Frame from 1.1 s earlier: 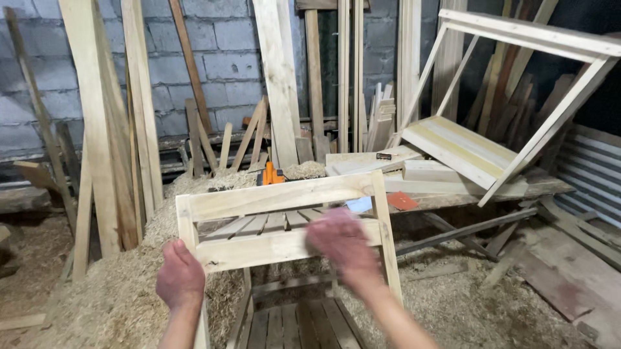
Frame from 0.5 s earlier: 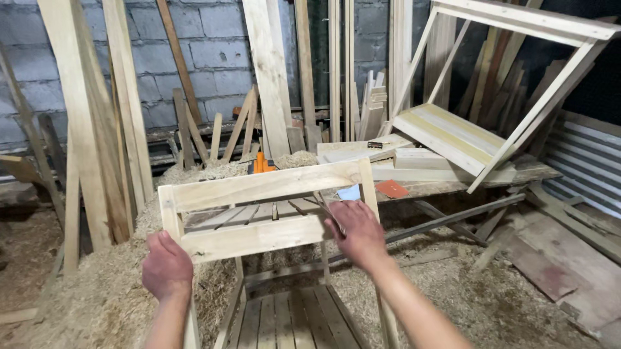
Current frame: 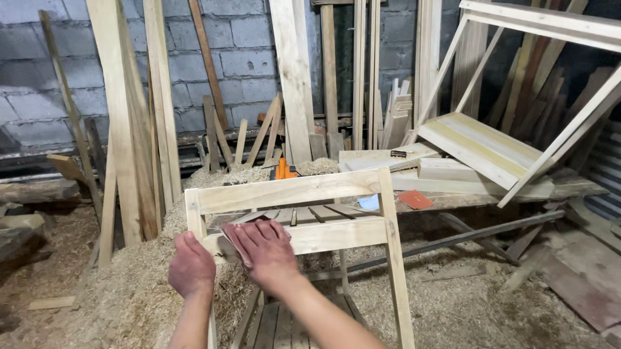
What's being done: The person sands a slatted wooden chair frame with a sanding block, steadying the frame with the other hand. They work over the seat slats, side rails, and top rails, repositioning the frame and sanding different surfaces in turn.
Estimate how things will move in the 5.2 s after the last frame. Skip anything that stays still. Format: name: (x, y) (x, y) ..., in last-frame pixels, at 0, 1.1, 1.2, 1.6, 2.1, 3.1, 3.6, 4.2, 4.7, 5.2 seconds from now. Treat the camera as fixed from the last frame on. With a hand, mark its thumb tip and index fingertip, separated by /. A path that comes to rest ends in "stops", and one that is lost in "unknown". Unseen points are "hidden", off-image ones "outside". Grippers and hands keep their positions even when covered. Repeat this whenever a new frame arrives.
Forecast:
reddish sandpaper sanding block: (243, 240) (218, 274) (165, 274) (271, 246) (253, 256) (275, 255) (348, 251) (347, 243) (344, 239) (347, 238)
left hand: (187, 231)/(189, 240) (214, 283)/(210, 255) (182, 281)/(177, 245) (280, 253)/(258, 234) (273, 250)/(256, 228) (295, 256)/(296, 240) (337, 267)/(365, 257) (339, 259)/(363, 246) (336, 260)/(367, 246) (337, 255)/(372, 245)
right hand: (251, 252)/(236, 224) (291, 260)/(291, 227) (306, 247)/(316, 216) (321, 230)/(324, 225) (321, 232)/(322, 227) (370, 244)/(381, 210) (377, 259)/(397, 218) (378, 259)/(390, 218) stops

